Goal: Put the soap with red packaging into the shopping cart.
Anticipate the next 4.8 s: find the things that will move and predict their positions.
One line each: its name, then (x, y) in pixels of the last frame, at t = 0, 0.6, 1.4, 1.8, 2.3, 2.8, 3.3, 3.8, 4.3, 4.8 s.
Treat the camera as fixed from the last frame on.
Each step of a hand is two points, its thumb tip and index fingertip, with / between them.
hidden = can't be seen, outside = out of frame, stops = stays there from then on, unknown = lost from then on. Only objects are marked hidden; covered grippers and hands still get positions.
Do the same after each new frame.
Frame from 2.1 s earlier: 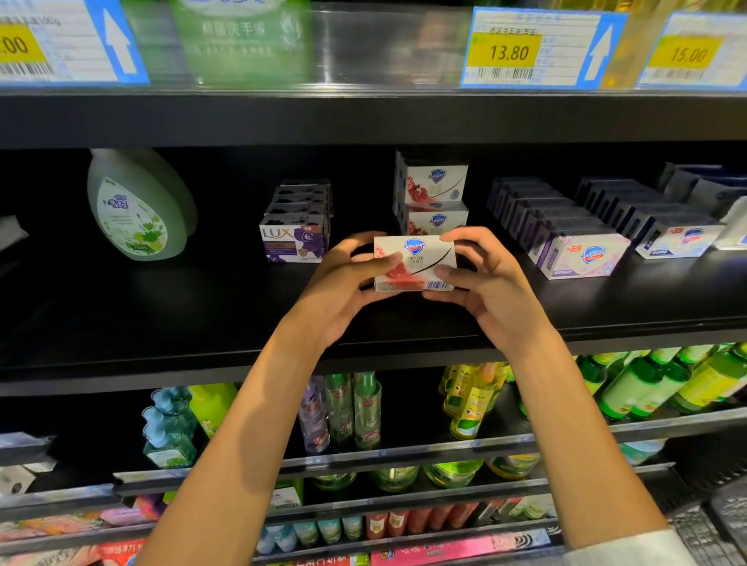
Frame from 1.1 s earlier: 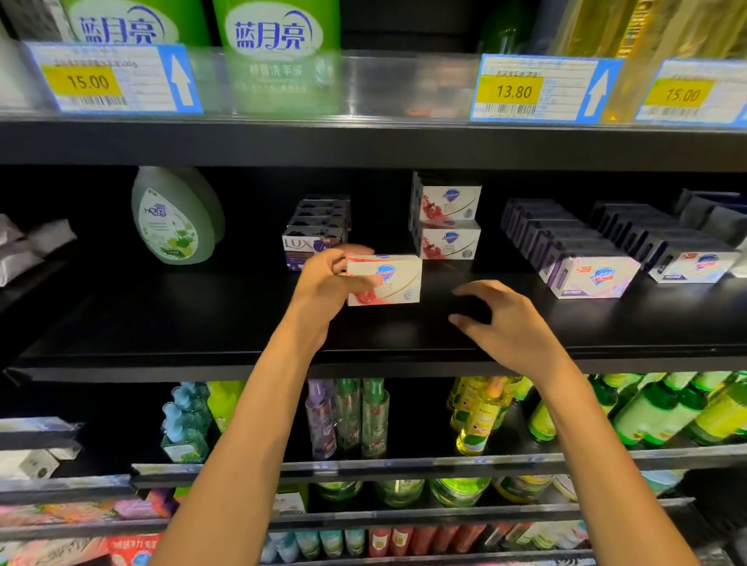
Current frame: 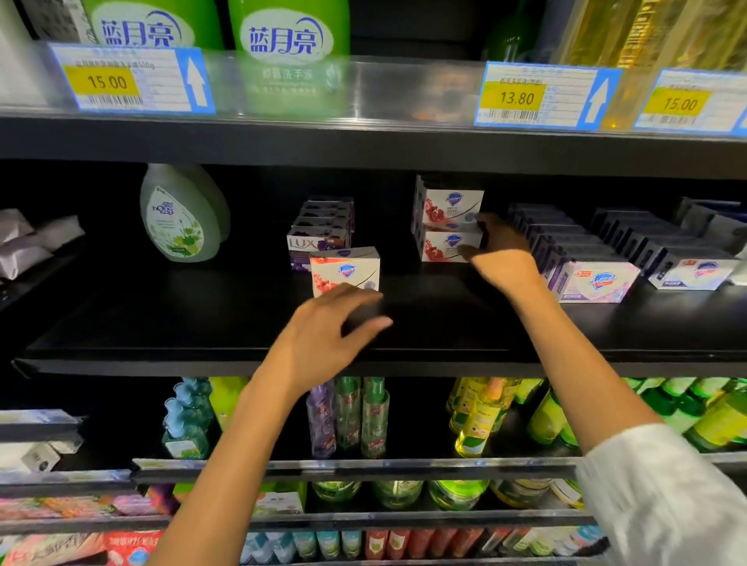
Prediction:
white and red soap box: (451, 245) (442, 252) (451, 266) (450, 269) (437, 283) (440, 289) (435, 285) (438, 293) stops
left hand: (386, 318)/(379, 294) (398, 343)/(389, 316) (397, 341)/(388, 315) (397, 340)/(387, 315) (403, 301)/(390, 267) (405, 276)/(412, 272) (403, 284)/(405, 273) (409, 287)/(408, 266) (407, 307)/(404, 264) (409, 299)/(408, 269)
right hand: (461, 253)/(471, 224) (452, 263)/(464, 238) (464, 269)/(472, 259) (464, 269)/(474, 257) (464, 279)/(458, 269) (463, 292)/(460, 269) (473, 268)/(452, 268) (466, 295)/(458, 270) (463, 284)/(451, 271) (462, 298)/(459, 270)

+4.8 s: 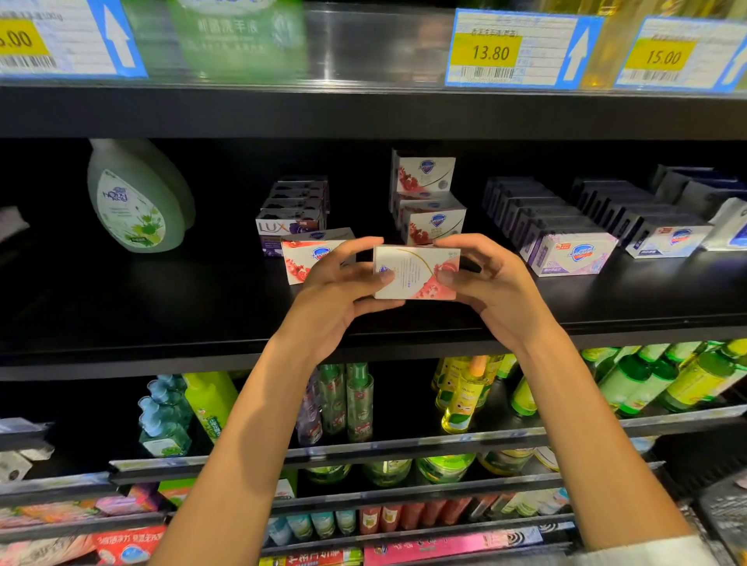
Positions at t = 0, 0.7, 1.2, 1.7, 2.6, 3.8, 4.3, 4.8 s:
white and red soap box: (417, 273) (416, 266) (414, 272) (411, 272) (382, 276) (319, 278) stops
white and red soap box: (435, 224) (435, 224) (435, 224) (435, 224) (435, 224) (435, 224) (430, 225) (418, 236)
left hand: (387, 281)/(385, 249) (394, 281)/(389, 254) (389, 279)/(387, 254) (395, 287)/(388, 247) (363, 283)/(360, 252) (321, 300)/(309, 280) (350, 348)/(351, 311) (350, 347)/(351, 309)
right hand: (442, 277)/(439, 248) (451, 258)/(440, 255) (452, 259)/(439, 246) (444, 279)/(438, 247) (426, 290)/(422, 253) (416, 286)/(413, 265) (435, 239)/(447, 207) (433, 241)/(446, 225)

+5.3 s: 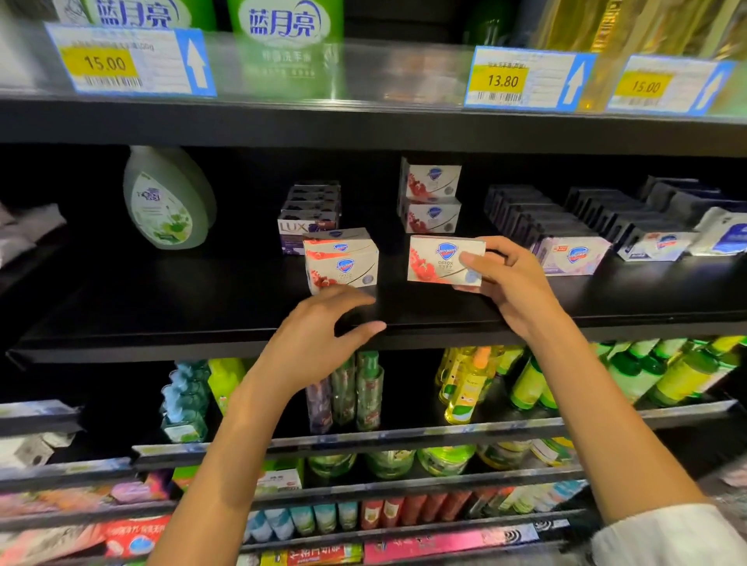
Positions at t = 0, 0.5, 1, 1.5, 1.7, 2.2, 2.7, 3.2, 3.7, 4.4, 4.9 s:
white and red soap box: (446, 260) (448, 273) (445, 265) (447, 269) (443, 271) (439, 270) (442, 273) (442, 271) (446, 272) (443, 274) (438, 274)
left hand: (380, 325)/(375, 298) (421, 262)/(419, 252) (420, 262)/(419, 251) (421, 266)/(413, 238) (424, 273)/(414, 245) (425, 287)/(413, 244) (415, 257)/(417, 250) (416, 265)/(420, 252) (424, 264)/(418, 251) (423, 288)/(414, 249) (421, 284)/(410, 254)
right hand: (463, 260)/(464, 251) (463, 268)/(461, 253) (457, 273)/(453, 245) (464, 275)/(459, 246) (461, 282)/(459, 246) (462, 266)/(452, 249) (459, 279)/(461, 247) (470, 249)/(448, 251) (463, 272)/(456, 256) (463, 269)/(454, 254) (460, 277)/(458, 247)

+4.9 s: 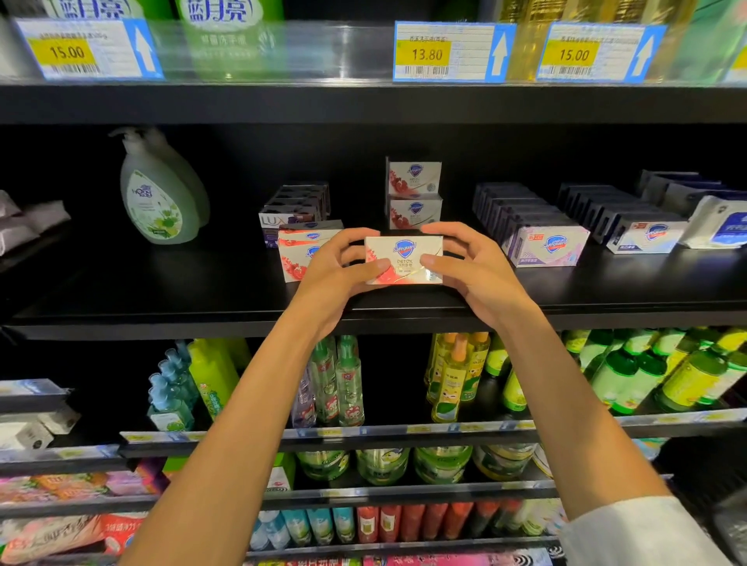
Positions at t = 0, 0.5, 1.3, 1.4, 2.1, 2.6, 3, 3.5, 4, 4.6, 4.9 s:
white and red soap box: (404, 259) (366, 265) (320, 270) (319, 270) (311, 275) stops
white and red soap box: (414, 214) (414, 214) (414, 214) (414, 214) (414, 214) (406, 220) (426, 234) (435, 258) (431, 265) stops
left hand: (386, 268)/(378, 241) (355, 268)/(343, 241) (305, 272)/(290, 239) (306, 275)/(289, 237) (355, 325)/(355, 294) (356, 324)/(356, 293) (356, 324)/(356, 294) (413, 284)/(390, 236) (402, 267)/(399, 244) (399, 256)/(401, 249) (399, 260)/(399, 244)
right hand: (424, 261)/(424, 233) (421, 274)/(421, 245) (415, 316)/(409, 280) (413, 309)/(409, 281) (414, 221)/(441, 196) (411, 218)/(430, 209) (438, 222)/(454, 223) (451, 246)/(450, 242) (458, 237)/(450, 241) (458, 246)/(446, 239) (454, 247)/(443, 246)

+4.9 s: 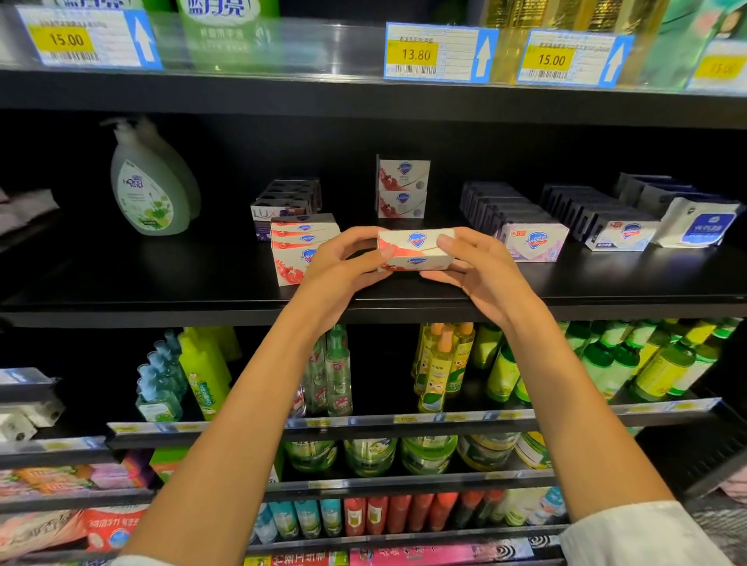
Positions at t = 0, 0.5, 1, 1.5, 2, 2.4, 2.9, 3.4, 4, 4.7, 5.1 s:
white and red soap box: (416, 250) (417, 255) (414, 256) (416, 259) (417, 259) (420, 255) (418, 255) (417, 256) (416, 263) (316, 199) (303, 199)
left hand: (388, 252)/(389, 237) (394, 257)/(388, 243) (391, 276)/(385, 235) (391, 263)/(391, 242) (390, 273)/(390, 242) (400, 254)/(403, 246) (397, 258)/(396, 238) (404, 256)/(391, 225) (402, 269)/(395, 240) (299, 208)/(292, 174) (289, 208)/(278, 175)
right hand: (440, 240)/(430, 239) (437, 256)/(433, 231) (435, 248)/(429, 236) (436, 255)/(435, 235) (440, 237)/(426, 243) (440, 246)/(432, 244) (452, 228)/(436, 229) (439, 258)/(436, 228) (438, 261)/(437, 227) (390, 313)/(387, 274) (393, 311)/(390, 276)

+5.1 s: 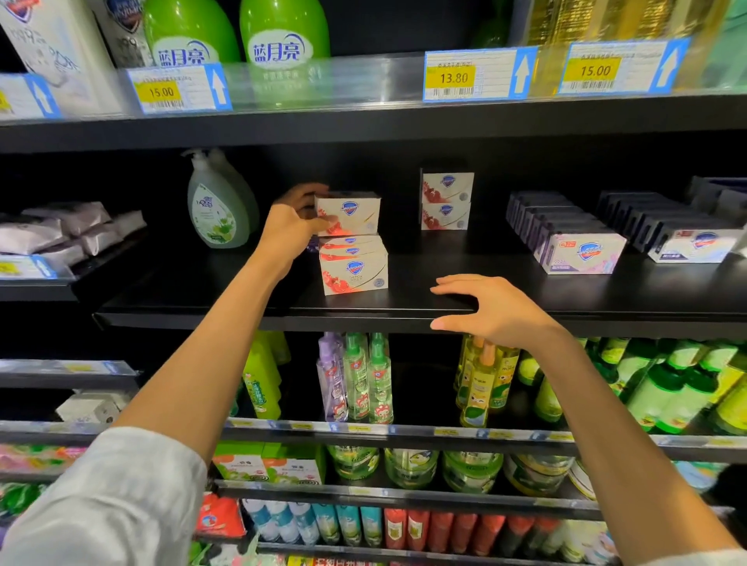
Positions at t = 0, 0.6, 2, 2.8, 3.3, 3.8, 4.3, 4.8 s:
white and red soap box: (447, 188) (447, 188) (443, 186) (475, 254) (472, 260) (466, 261) stops
left hand: (335, 223)/(326, 193) (320, 223)/(301, 194) (437, 322)/(437, 289) (437, 313)/(432, 288) (452, 269)/(446, 255) (442, 263)/(441, 254) (439, 251)/(446, 250) (439, 265)/(443, 252)
right hand: (432, 322)/(430, 287) (434, 308)/(429, 288) (446, 192)/(467, 184) (485, 255)/(498, 250) (483, 261)/(495, 254) (496, 233)/(484, 243) (504, 251)/(495, 250) (502, 251)/(491, 244)

